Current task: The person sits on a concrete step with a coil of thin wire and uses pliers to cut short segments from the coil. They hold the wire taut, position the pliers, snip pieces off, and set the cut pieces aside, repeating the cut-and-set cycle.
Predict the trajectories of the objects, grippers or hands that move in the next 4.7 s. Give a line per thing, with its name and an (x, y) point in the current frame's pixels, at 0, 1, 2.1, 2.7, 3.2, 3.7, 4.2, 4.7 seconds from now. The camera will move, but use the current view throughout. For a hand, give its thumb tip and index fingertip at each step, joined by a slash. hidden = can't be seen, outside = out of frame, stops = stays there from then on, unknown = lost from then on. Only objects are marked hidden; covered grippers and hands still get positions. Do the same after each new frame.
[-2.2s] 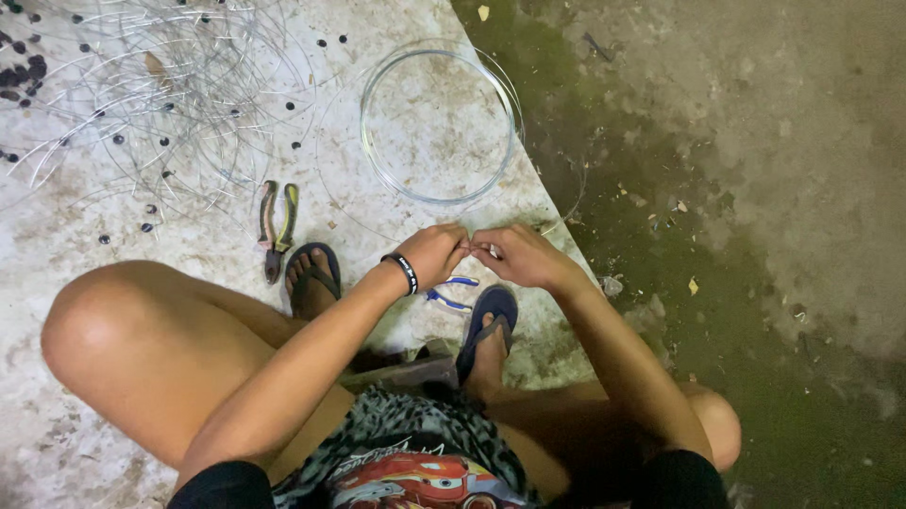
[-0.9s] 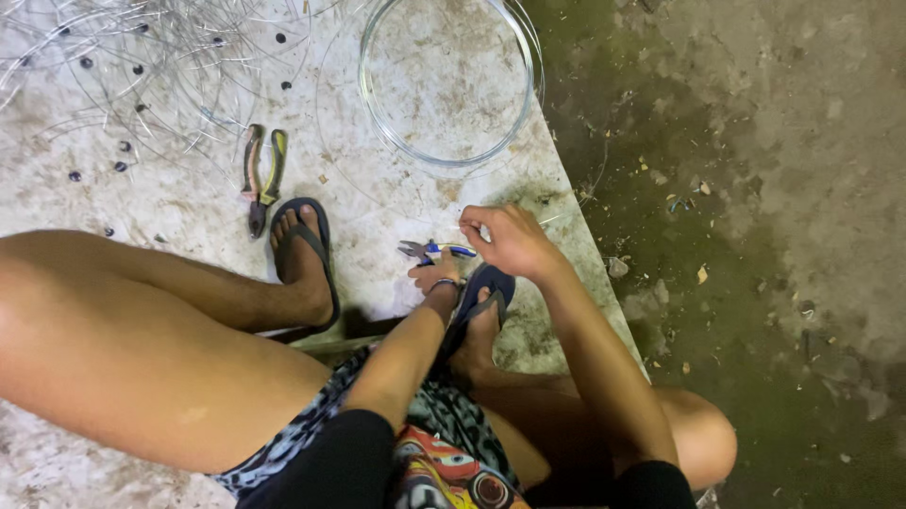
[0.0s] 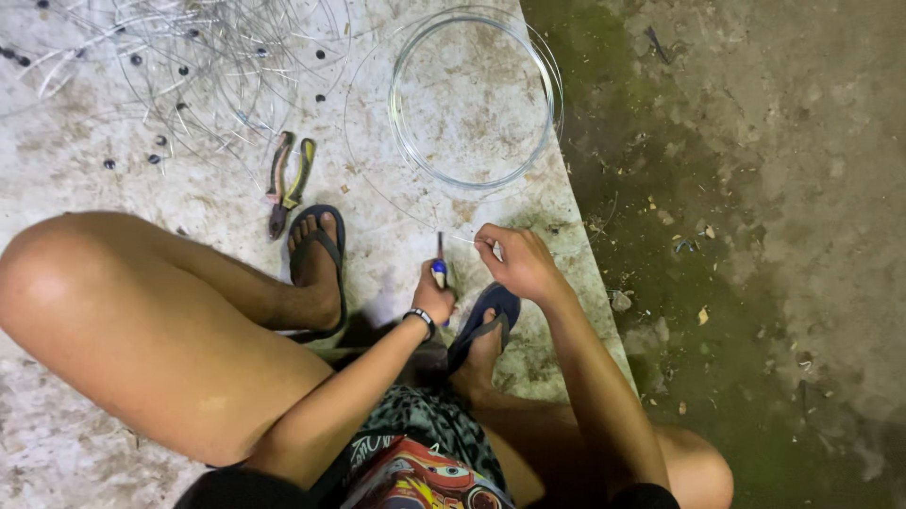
blue-handled pliers: (440, 266) (415, 366) (480, 365) (487, 363) (488, 350) (493, 364) (498, 380) (500, 377)
thin wire strand: (477, 240) (438, 337) (503, 345) (510, 345) (514, 332) (519, 346) (521, 359) (525, 358)
left hand: (452, 292)/(440, 264) (414, 397)/(419, 350) (479, 392)/(485, 347) (487, 389)/(494, 354) (489, 376)/(497, 343) (493, 394)/(503, 352) (496, 409)/(506, 366) (499, 407)/(510, 368)
right hand: (479, 245)/(479, 243) (439, 344)/(440, 337) (503, 352)/(503, 348) (512, 352)/(511, 347) (519, 339)/(519, 336) (523, 354)/(524, 349) (525, 367)/(527, 364) (526, 366)/(527, 359)

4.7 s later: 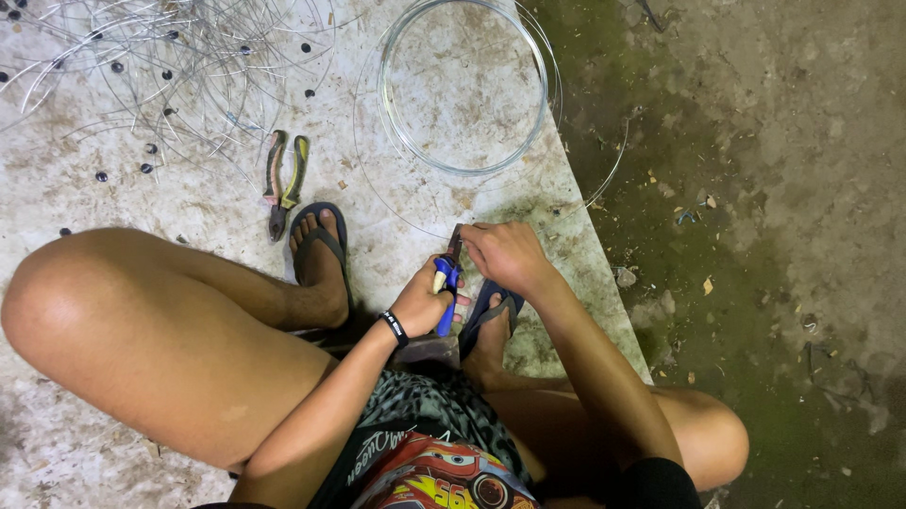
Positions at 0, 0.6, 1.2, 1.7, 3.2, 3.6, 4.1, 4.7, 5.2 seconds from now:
blue-handled pliers: (449, 269) (461, 298) (494, 356) (516, 394) (549, 471) (554, 473) (541, 461) (508, 406) (486, 406)
thin wire strand: (466, 238) (473, 259) (512, 308) (509, 329) (532, 379) (542, 386) (517, 306) hidden hidden
left hand: (451, 300)/(460, 262) (468, 292)/(465, 278) (484, 332)/(476, 312) (498, 355)/(489, 332) (518, 408)/(488, 359) (523, 408)/(502, 368) (535, 414)/(519, 385) (516, 380)/(494, 344) (492, 371)/(469, 341)
right hand: (467, 244)/(468, 239) (476, 267)/(478, 263) (524, 317)/(521, 306) (512, 333)/(512, 328) (532, 383)/(530, 374) (542, 391)/(543, 386) (520, 309)/(520, 306) (469, 270)/(473, 245) (521, 353)/(524, 344)

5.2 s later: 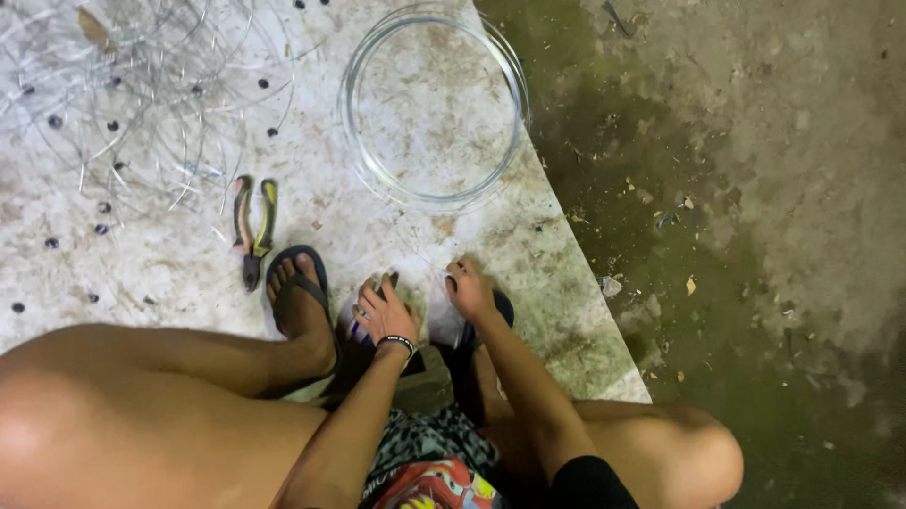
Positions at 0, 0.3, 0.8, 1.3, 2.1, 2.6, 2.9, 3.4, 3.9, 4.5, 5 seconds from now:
blue-handled pliers: (374, 305) (396, 311) (438, 321) (489, 334) stops
thin wire strand: hidden hidden hidden hidden (573, 157) (650, 149) (642, 169) (643, 223) (653, 215) (654, 220) (667, 208)
left hand: (414, 295)/(384, 265) (418, 251)/(416, 224) (435, 213)/(437, 210) (450, 214)/(456, 206) (545, 153)/(542, 151) (616, 141)/(603, 149) (601, 171)/(590, 170) (628, 228)/(615, 218) (624, 212)/(615, 206) (649, 221)/(638, 212) (633, 214)/(629, 208)
right hand: (446, 277)/(448, 267) (444, 278)/(443, 271) (454, 296)/(453, 285) (479, 295)/(471, 280) (601, 176)/(610, 170) (690, 168)/(701, 164) (685, 189)/(686, 177) (650, 240)/(645, 230) (691, 231)/(675, 219) (670, 232)/(657, 220) (694, 227)/(691, 201)

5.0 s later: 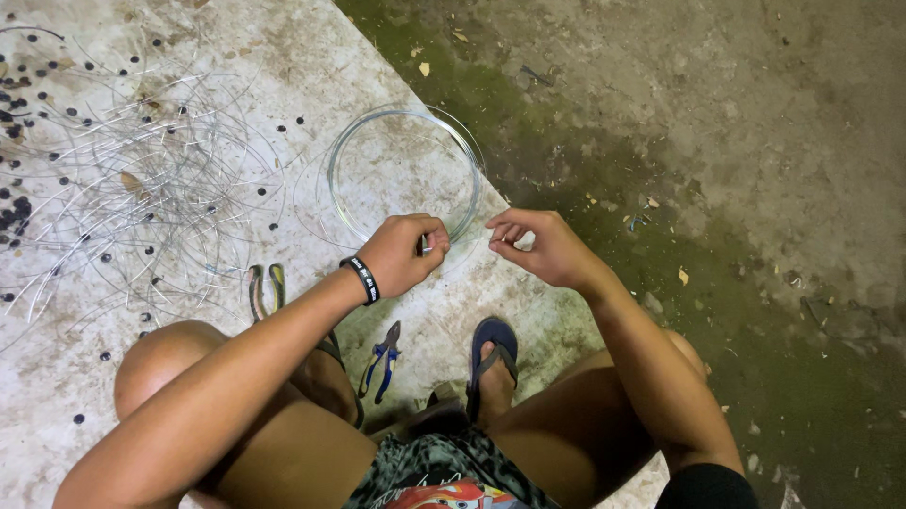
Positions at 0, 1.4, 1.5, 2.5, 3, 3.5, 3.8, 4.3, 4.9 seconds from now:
right hand: (493, 248)/(488, 232) (474, 241)/(470, 233) (471, 244)/(468, 237) (461, 249)/(459, 240) (471, 252)/(466, 240) (469, 252)/(467, 246) (467, 252)/(468, 249) (483, 249)/(487, 247) (509, 249)/(512, 249)

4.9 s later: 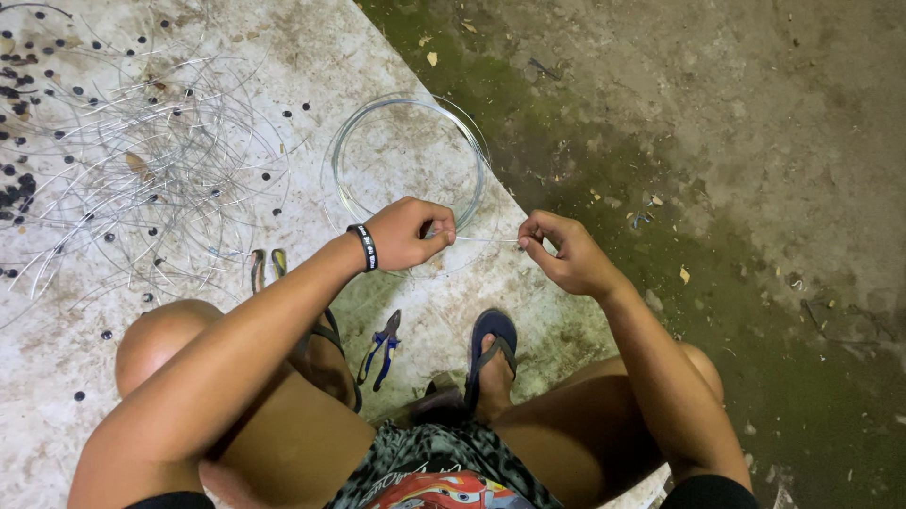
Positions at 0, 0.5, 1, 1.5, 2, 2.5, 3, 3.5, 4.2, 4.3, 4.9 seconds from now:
thin wire strand: (483, 240) (481, 248) (472, 256) (463, 265) (424, 250) (419, 254) (424, 255) (418, 249) (409, 253) (410, 252) (388, 216)
left hand: (442, 240)/(446, 241) (464, 252)/(463, 252) (464, 259)/(457, 259) (464, 274)/(461, 269) (402, 230)/(414, 231) (385, 218)/(391, 217) (414, 235)/(417, 235) (400, 223)/(406, 223) (381, 208)/(389, 208) (381, 207)/(389, 208) (378, 192)/(380, 190)
right hand: (521, 243)/(524, 243) (491, 254)/(486, 246) (474, 263)/(474, 270) (469, 261)/(468, 268) (450, 270)/(450, 278) (457, 285)/(455, 292) (437, 275)/(432, 268) (436, 270)/(430, 273) (440, 293)/(435, 296) (441, 294)/(434, 296) (412, 300)/(410, 281)

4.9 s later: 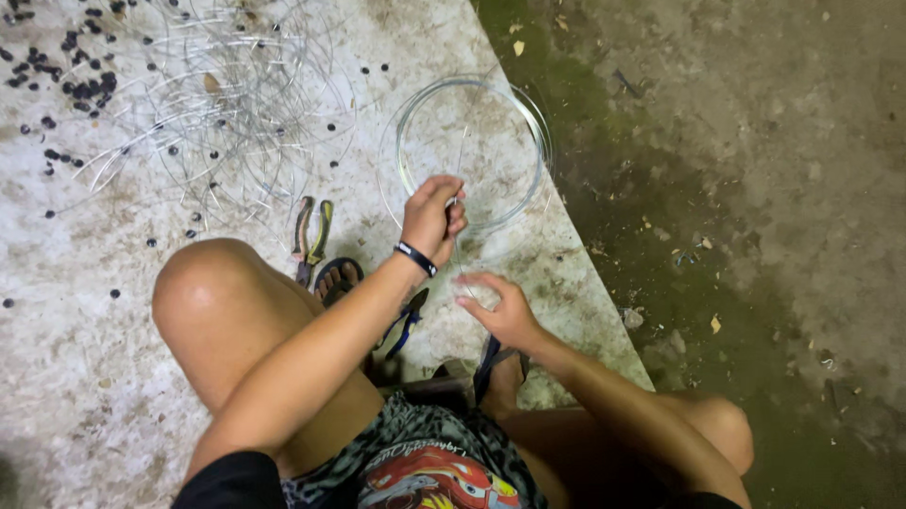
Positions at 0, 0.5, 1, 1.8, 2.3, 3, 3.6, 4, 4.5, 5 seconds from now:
blue-handled pliers: (406, 317) (406, 317) (418, 313) (548, 271) (537, 264) (534, 263) (536, 268) (547, 270) (546, 272) (532, 275)
thin wire strand: (459, 212) (452, 183) (480, 216) (507, 232) (509, 241) (511, 245) (513, 251) (522, 251) (515, 235) (521, 251)
left hand: (455, 186)/(457, 184) (446, 175)/(448, 178) (473, 221)/(475, 221) (500, 239)/(500, 240) (500, 248)/(498, 248) (506, 251)/(501, 253) (507, 257)/(503, 258) (514, 258)/(512, 262) (505, 228)/(496, 223) (522, 246)/(528, 248)
right hand: (463, 303)/(464, 282) (393, 312)/(443, 296) (393, 314)/(449, 301) (553, 301)/(539, 258) (541, 292)/(528, 253) (535, 290)/(524, 254) (529, 291)/(525, 268) (528, 277)/(533, 264) stops

